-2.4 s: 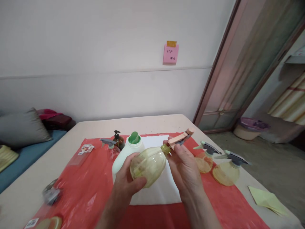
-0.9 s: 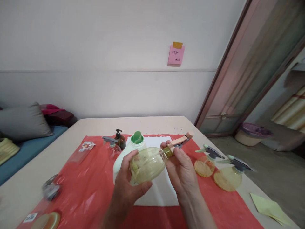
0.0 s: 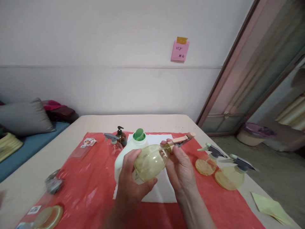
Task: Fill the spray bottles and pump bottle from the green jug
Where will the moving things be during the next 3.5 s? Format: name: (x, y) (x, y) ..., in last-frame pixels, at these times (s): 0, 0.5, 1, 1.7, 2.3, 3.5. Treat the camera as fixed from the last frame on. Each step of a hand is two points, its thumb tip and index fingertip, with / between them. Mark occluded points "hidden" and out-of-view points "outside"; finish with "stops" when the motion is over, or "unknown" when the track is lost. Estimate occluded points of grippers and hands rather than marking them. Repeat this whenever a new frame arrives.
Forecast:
smooth yellow spray bottle body: (151, 162) (150, 162) (158, 173) (152, 166) (152, 165) (152, 169)
pink and grey spray head: (182, 139) (177, 140) (175, 142) (177, 141) (177, 143) (180, 141)
left hand: (152, 175)/(140, 151) (147, 170)/(144, 158) (146, 163)/(157, 168) (154, 175)/(140, 159) (140, 158)/(151, 157) (139, 169)/(141, 154)

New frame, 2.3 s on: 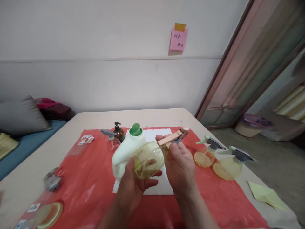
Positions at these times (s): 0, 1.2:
left hand: (136, 154)/(148, 152) (135, 165)/(138, 150)

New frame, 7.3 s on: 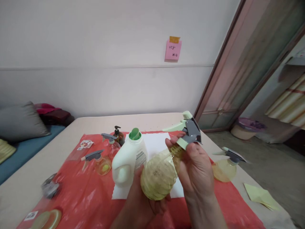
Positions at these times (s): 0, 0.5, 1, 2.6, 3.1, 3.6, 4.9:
ribbed yellow spray bottle body: (160, 174) (145, 165) (109, 151) (110, 142) (112, 136) (117, 129) (109, 142)
green and grey spray head: (189, 130) (254, 128) (234, 128) (237, 127) (235, 126) (234, 126) (223, 130)
left hand: (147, 163)/(167, 175) (131, 159)/(144, 165) (98, 151)/(104, 148) (108, 136)/(97, 130) (112, 131)/(100, 124) (121, 124)/(109, 116) (95, 141)/(99, 135)
right hand: (191, 141)/(184, 138) (241, 136)/(231, 134) (224, 132)/(220, 132) (227, 131)/(222, 130) (226, 131)/(222, 129) (224, 131)/(219, 128) (205, 132)/(205, 129)

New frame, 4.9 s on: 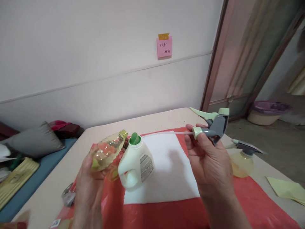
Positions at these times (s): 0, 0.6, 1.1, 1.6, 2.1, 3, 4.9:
ribbed yellow spray bottle body: (109, 151) (117, 157) (138, 163) (140, 163) (143, 162) hidden (141, 194)
green and grey spray head: (215, 125) (208, 130) (171, 140) (172, 137) (175, 134) (178, 132) (132, 173)
left hand: (95, 153)/(99, 146) (103, 156)/(110, 149) (118, 159)/(127, 154) (128, 167)/(126, 153) (125, 167)/(121, 149) unknown
right hand: (197, 131)/(200, 127) (187, 136)/(194, 130) (160, 152)/(160, 143) (163, 149)/(164, 141) (169, 142)/(168, 138) (171, 141)/(172, 136) (134, 183)/(134, 171)

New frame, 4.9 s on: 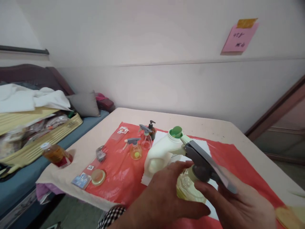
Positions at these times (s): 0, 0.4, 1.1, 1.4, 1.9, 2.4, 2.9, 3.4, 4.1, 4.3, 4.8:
ribbed yellow spray bottle body: (191, 186) (136, 160) (133, 165) (137, 166) stops
green and grey spray head: (204, 164) (129, 144) (130, 153) stops
yellow spray bottle body with sticker: (292, 218) (292, 218) (292, 218) (292, 218) (271, 198) (248, 176) (202, 175) (202, 182) (192, 168) (165, 145) (148, 134)
green and grey spray head: outside outside outside outside outside outside (267, 141) (285, 145) hidden outside outside
left hand: (209, 209)/(195, 165) (141, 156)/(134, 148) (136, 164)/(129, 156) (133, 167)/(129, 168) (142, 173)/(140, 172) (196, 193)/(186, 177) (209, 188)/(192, 164) (224, 201)/(181, 161) (184, 159)/(198, 171) (165, 147)/(163, 140) (152, 136)/(140, 127)
right hand: (195, 174)/(192, 162) (276, 211)/(267, 188) (257, 226)/(245, 217) outside/(274, 222) unknown

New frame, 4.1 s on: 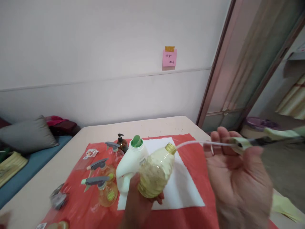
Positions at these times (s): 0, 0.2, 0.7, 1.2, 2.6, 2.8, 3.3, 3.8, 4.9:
yellow spray bottle body with sticker: (155, 172) (128, 158) (111, 153) (113, 155) (117, 146) (117, 145) (119, 142) (118, 145) hidden
green and grey spray head: (267, 139) (256, 140) (234, 133) (227, 132) (225, 133) (224, 133) (220, 133) (218, 131) (235, 132)
left hand: (141, 168)/(156, 173) (118, 164)/(121, 156) (108, 156)/(97, 150) (113, 157)/(91, 149) (120, 154)/(93, 146) (120, 153)/(93, 143) (124, 152)/(99, 136) (126, 150)/(99, 136) unknown
right hand: (253, 141)/(234, 135) (246, 139)/(234, 134) (222, 137)/(210, 135) (215, 137)/(205, 135) (213, 138)/(204, 134) (212, 138)/(203, 135) (208, 138)/(201, 136) (208, 138)/(200, 135) (215, 137)/(210, 133)

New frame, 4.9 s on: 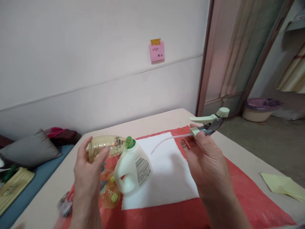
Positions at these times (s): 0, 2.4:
green and grey spray head: (211, 123) (181, 128)
right hand: (198, 129)/(195, 126) (173, 139)/(172, 137)

